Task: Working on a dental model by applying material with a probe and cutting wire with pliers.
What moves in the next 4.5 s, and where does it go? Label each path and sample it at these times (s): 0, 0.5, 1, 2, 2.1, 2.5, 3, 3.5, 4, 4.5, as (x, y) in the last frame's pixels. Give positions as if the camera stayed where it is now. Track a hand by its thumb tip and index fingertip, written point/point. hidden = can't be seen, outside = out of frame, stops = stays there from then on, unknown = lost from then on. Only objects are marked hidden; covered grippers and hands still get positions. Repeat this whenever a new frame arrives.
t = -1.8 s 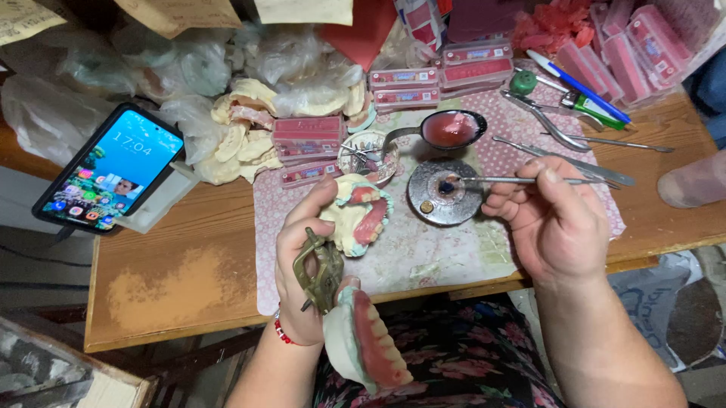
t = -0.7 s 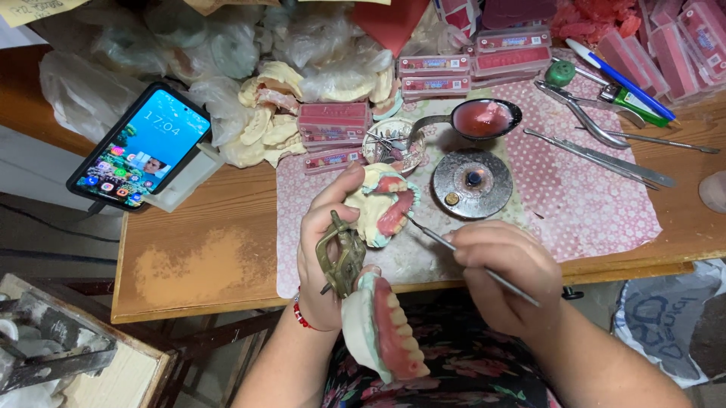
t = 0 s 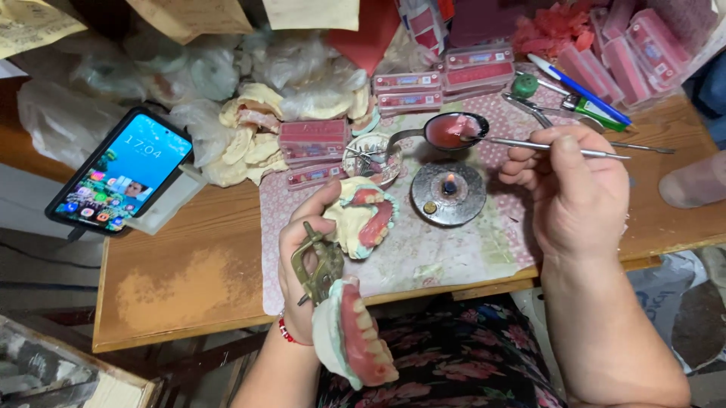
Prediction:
double-ended metal wax probe: (547, 147) (536, 147) (460, 222) (450, 266) (462, 250) (550, 145) (536, 150) (450, 243) (439, 273) (478, 244)
right hand: (561, 135)/(540, 138) (551, 139)/(530, 139) (472, 220)/(457, 215) (440, 275)/(429, 263) (465, 257)/(450, 249) (564, 132)/(542, 135) (552, 143)/(531, 141) (453, 249)/(441, 242) (434, 289)/(421, 274) (491, 259)/(471, 244)

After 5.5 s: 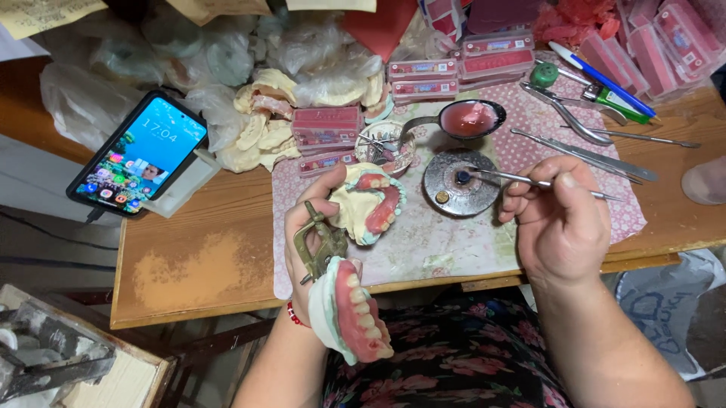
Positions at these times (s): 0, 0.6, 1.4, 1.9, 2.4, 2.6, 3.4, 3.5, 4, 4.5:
double-ended metal wax probe: (544, 185) (553, 140) (464, 220) (453, 237) (452, 243) (453, 243) (450, 259) (447, 261) (529, 190) (536, 189)
right hand: (560, 179)/(541, 177) (563, 129)/(546, 129) (469, 225)/(454, 218) (451, 246)/(439, 236) (448, 254)/(434, 242) (451, 254)/(435, 238) (444, 271)/(433, 261) (441, 273)/(432, 263) (542, 179)/(532, 182) (541, 177)/(532, 179)

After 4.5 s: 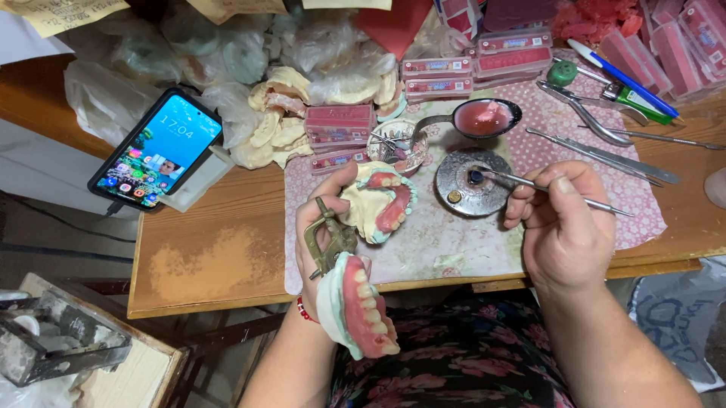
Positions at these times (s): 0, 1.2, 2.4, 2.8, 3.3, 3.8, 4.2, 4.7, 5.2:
double-ended metal wax probe: (550, 192) (546, 195) (550, 197) (588, 153) (578, 146) (464, 242) (462, 247) (463, 238) (456, 242)
right hand: (556, 180)/(546, 182) (561, 186)/(547, 186) (557, 191)/(541, 185) (586, 141)/(574, 141) (592, 133)/(574, 137) (459, 249)/(452, 244) (463, 256)/(449, 246) (457, 245)/(447, 233) (452, 250)/(440, 238)

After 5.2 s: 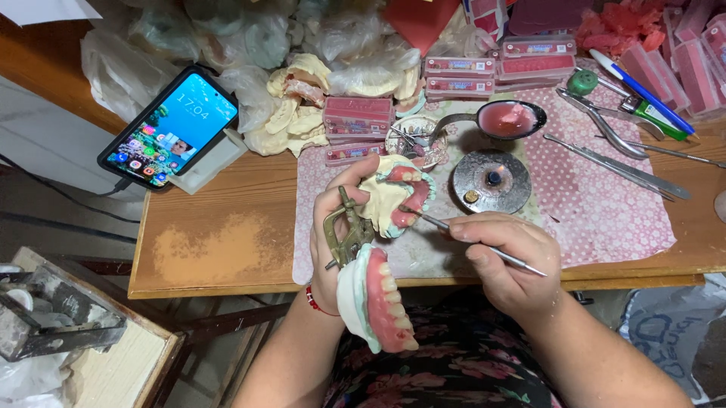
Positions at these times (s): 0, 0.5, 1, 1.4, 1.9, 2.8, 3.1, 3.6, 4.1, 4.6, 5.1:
double-ended metal wax probe: (475, 240) (477, 251) (475, 249) (481, 254) (487, 253) (565, 214) (584, 190) (577, 194) (568, 219) (473, 260) (487, 258)
left hand: (383, 254)/(366, 199) (382, 253)/(365, 198) (384, 253)/(363, 198) (383, 248)/(361, 197) (385, 244)/(361, 196) (377, 220)/(359, 199) (382, 252)/(358, 200) (379, 251)/(360, 205) (378, 253)/(359, 204) (384, 237)/(355, 195) (380, 234)/(357, 195)
right hand: (471, 248)/(458, 236) (475, 262)/(457, 247) (477, 261)/(455, 245) (483, 262)/(464, 251) (490, 257)/(478, 252) (571, 208)/(554, 206) (603, 179)/(580, 181) (601, 184)/(580, 185) (580, 211)/(560, 211) (469, 279)/(456, 255) (485, 273)/(465, 248)

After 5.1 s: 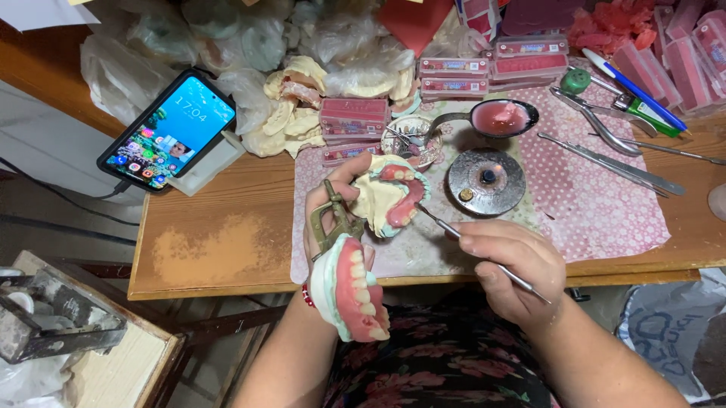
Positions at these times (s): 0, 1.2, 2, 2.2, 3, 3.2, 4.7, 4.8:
double-ended metal wax probe: (482, 253) (571, 171) (499, 212) (503, 214) (489, 228) (485, 233) (473, 239) (468, 243)
left hand: (377, 231)/(354, 193) (370, 213)/(370, 188) (366, 205)/(368, 184) (366, 208)/(368, 185) (376, 206)/(375, 183) stops
right hand: (480, 268)/(461, 244) (591, 160)/(566, 163) (510, 206)/(495, 205) (513, 207)/(497, 208) (490, 229)/(469, 226) (483, 235)/(464, 228) (474, 246)/(455, 236) (469, 250)/(450, 239)

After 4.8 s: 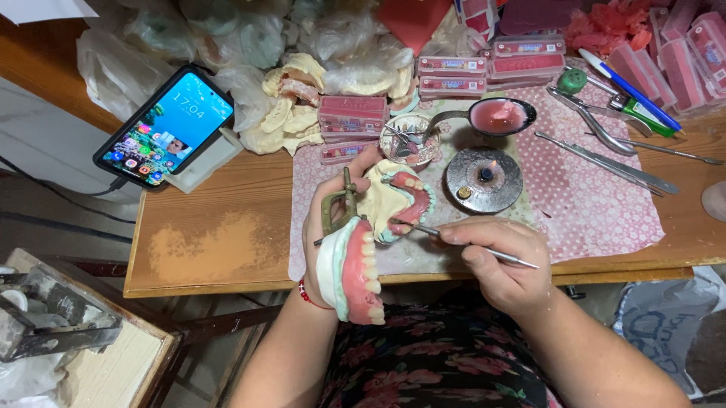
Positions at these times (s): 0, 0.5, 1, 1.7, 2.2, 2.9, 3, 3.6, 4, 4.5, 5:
hinged dental articulator with denture models: (351, 213) (345, 214) (338, 218) (324, 211) (317, 206) (315, 204) (315, 202) (316, 203) (315, 202) (319, 211) (316, 210)
double-ended metal wax probe: (466, 244) (477, 257) (610, 159) (594, 200) (468, 240) (560, 207) (561, 207) (560, 208) (559, 212) (452, 268) (448, 270)
left hand: (376, 208)/(372, 188) (366, 202)/(355, 185) (357, 234)/(348, 189) (336, 226)/(330, 169) (323, 213)/(327, 171) (321, 211)/(315, 175) (328, 214)/(332, 161) (328, 214)/(332, 171) (327, 214)/(331, 171) (336, 223)/(329, 184) (331, 223)/(328, 185)
right hand: (468, 250)/(449, 240) (477, 265)/(454, 256) (609, 147)/(604, 147) (592, 189)/(585, 191) (473, 242)/(462, 237) (559, 195)/(551, 196) (562, 194)/(553, 194) (562, 196)/(553, 195) (561, 201)/(552, 201) (439, 278)/(426, 254) (437, 284)/(421, 258)

